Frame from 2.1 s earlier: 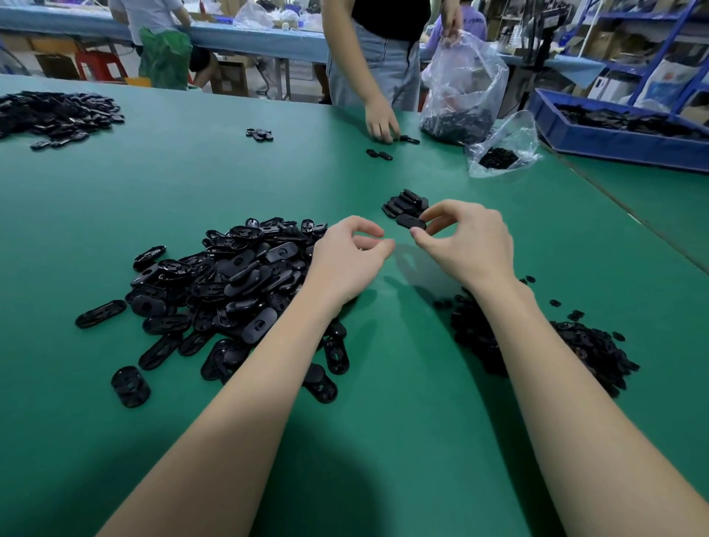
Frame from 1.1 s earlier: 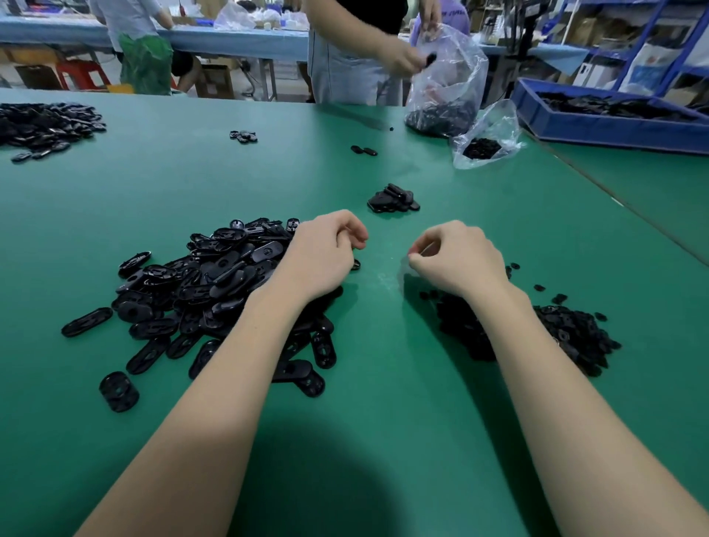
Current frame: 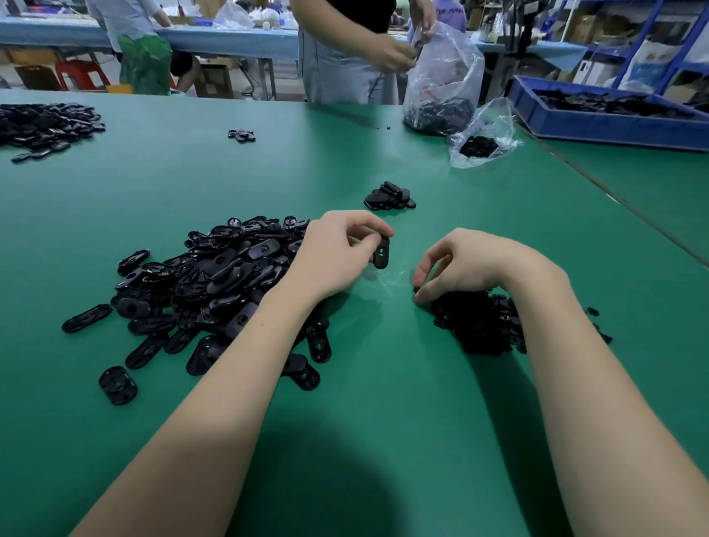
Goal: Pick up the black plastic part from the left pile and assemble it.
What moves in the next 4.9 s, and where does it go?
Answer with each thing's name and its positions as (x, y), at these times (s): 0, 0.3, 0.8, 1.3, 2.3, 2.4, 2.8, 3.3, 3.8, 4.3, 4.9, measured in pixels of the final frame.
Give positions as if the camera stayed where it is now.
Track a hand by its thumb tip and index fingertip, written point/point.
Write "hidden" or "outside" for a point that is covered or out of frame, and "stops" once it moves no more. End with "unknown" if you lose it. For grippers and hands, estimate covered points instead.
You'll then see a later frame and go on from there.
black oval plastic part: (381, 251) (383, 250) (381, 243) (387, 238) (393, 234) (395, 234) (387, 231) (382, 236) (381, 240) (396, 231) (380, 190)
left hand: (376, 236)/(393, 234) (369, 247)/(382, 236) (367, 246)/(383, 233) (383, 236)/(378, 221) (384, 239)/(393, 230) (384, 239)/(393, 230) (390, 243)/(393, 232) (383, 248)/(387, 237) (381, 250)/(382, 241) (370, 235)/(369, 229) (380, 242)/(383, 245)
right hand: (413, 302)/(415, 287) (414, 299)/(417, 291) (402, 260)/(404, 259) (394, 245)/(402, 238) (400, 233)/(405, 231) (398, 234)/(406, 226) (390, 239)/(403, 239) (391, 246)/(399, 246) (388, 246)/(400, 246) (401, 234)/(401, 224) (377, 186)/(380, 181)

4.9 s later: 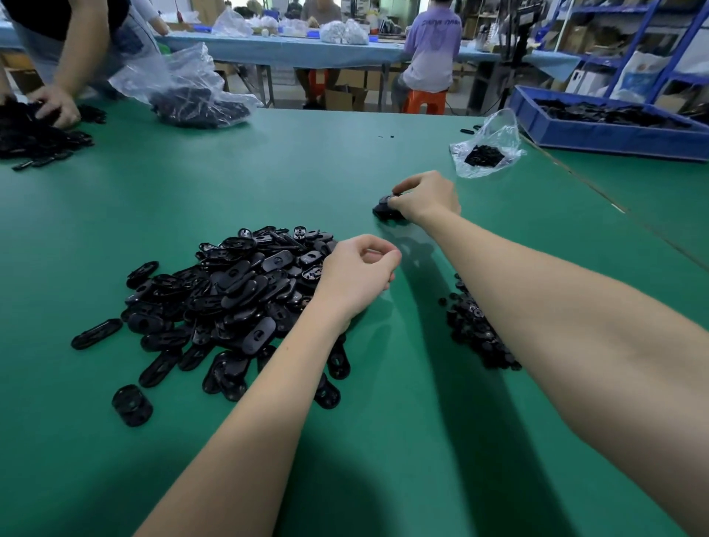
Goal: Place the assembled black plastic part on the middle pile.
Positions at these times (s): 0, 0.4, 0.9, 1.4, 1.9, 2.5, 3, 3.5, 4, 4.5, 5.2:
black oval plastic part: hidden hidden hidden (353, 295) (406, 269) (404, 278) (390, 280) (378, 282) (395, 262) (402, 259) (406, 254)
left hand: (397, 254)/(400, 257) (383, 246)/(392, 255) (347, 232)/(366, 234) (343, 247)/(366, 246) (409, 256)/(411, 268) (403, 283)/(410, 260) (383, 271)/(392, 266) (382, 280)/(391, 275) (386, 268)/(397, 253) (396, 268)/(405, 245) (402, 263)/(405, 243)
right hand: (388, 196)/(391, 191) (399, 185)/(395, 181) (368, 292)/(367, 289) (359, 299)/(361, 290) (417, 266)/(414, 261) (439, 303)/(439, 296) (424, 277)/(419, 277) (424, 283)/(419, 281) (416, 266)/(413, 263) (409, 265)/(416, 261) (407, 252)/(418, 255)

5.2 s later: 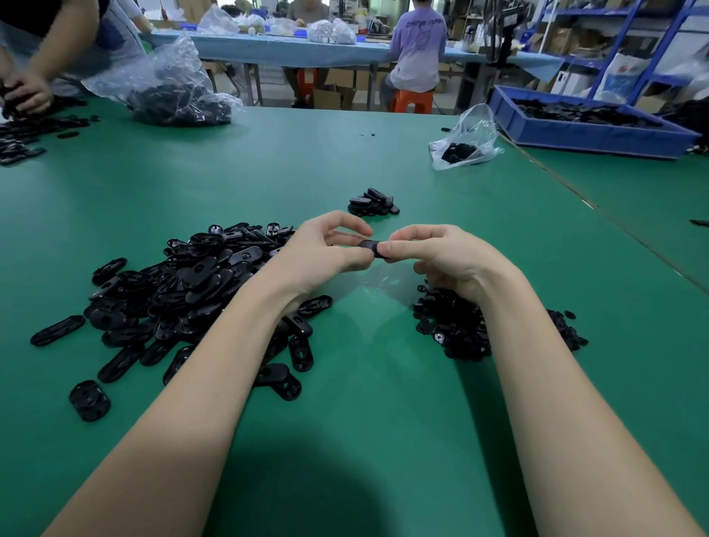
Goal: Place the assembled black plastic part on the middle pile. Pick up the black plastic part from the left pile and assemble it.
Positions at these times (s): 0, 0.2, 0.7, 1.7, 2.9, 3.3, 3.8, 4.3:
black oval plastic part: (371, 248) (369, 251) (366, 250) (367, 249) (378, 216) (366, 196) hidden hidden
left hand: (368, 257)/(371, 238) (370, 255)/(371, 247) (365, 260)/(365, 250) (368, 258)/(365, 249) (366, 254)/(360, 254) (369, 266)/(367, 268) (319, 252)/(348, 247) (334, 260)/(335, 256)
right hand: (372, 246)/(383, 249) (369, 250)/(380, 251) (372, 256)/(383, 258) (373, 251)/(384, 253) (380, 221)/(379, 213) (374, 197)/(371, 192) (391, 242)/(390, 243) (400, 256)/(398, 259)

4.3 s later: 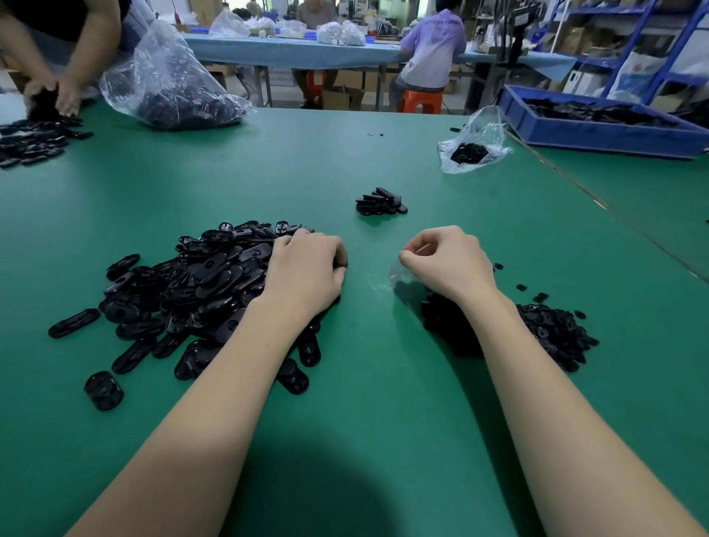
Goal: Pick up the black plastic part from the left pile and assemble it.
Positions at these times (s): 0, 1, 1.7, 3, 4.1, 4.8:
left hand: (341, 258)/(342, 254) (358, 236)/(362, 235) (364, 253)/(376, 242) (373, 258)/(382, 242) (377, 255)/(378, 243) (372, 250)/(371, 239)
right hand: (408, 254)/(405, 257) (402, 258)/(400, 263) (395, 246)/(394, 244) (388, 244)/(390, 244) (385, 253)/(391, 254) (382, 248)/(385, 236)

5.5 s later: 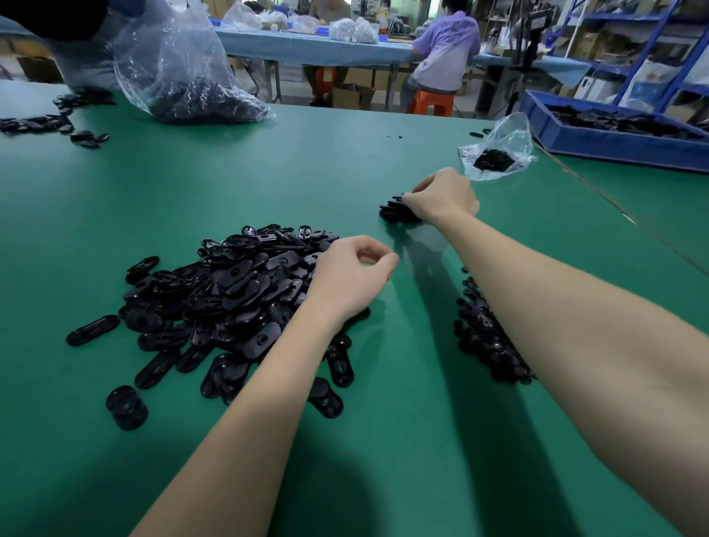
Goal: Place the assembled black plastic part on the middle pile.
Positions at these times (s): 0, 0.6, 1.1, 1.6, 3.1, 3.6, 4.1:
black oval plastic part: (357, 317) (357, 317) (372, 290) (411, 281) (412, 265) (416, 262) (415, 259)
left hand: (392, 256)/(395, 261) (364, 228)/(375, 245) (369, 229)/(374, 235) (416, 274)/(416, 257) (407, 264)/(405, 250) (418, 264)/(413, 247) (410, 263)/(411, 248)
right hand: (408, 196)/(414, 194) (381, 279)/(380, 285) (378, 301)/(382, 296) (449, 300)/(450, 298) (426, 268)/(423, 265) (418, 263)/(422, 256) (414, 259)/(427, 259)

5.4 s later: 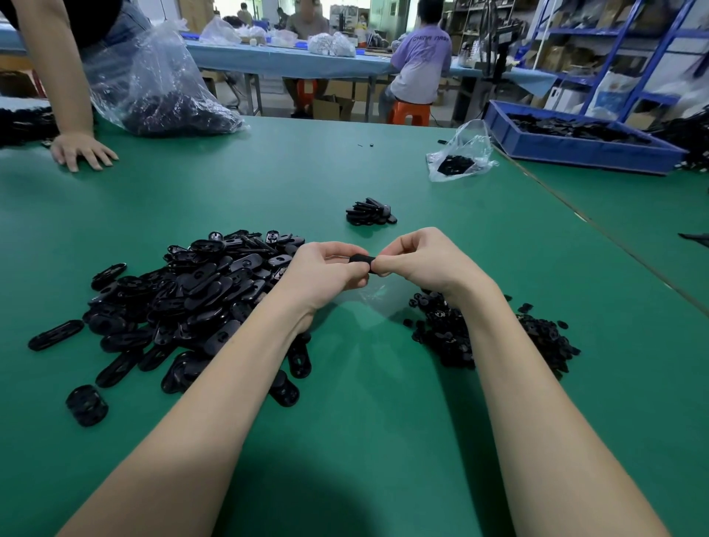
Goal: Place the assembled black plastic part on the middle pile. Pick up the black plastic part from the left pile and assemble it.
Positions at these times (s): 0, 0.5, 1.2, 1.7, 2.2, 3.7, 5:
black oval plastic part: (363, 262) (351, 251) (376, 200) hidden hidden hidden hidden
left hand: (364, 270)/(367, 259) (350, 255)/(340, 240) (353, 256)/(353, 262) (342, 244)/(350, 255) (325, 268)/(339, 267) (369, 261)/(371, 253) (370, 252)/(368, 248)
right hand: (373, 267)/(380, 272) (362, 254)/(360, 243) (379, 197)/(381, 195) (378, 230)/(374, 233) (371, 270)/(369, 277) (405, 319)/(402, 308) (381, 260)/(382, 256)

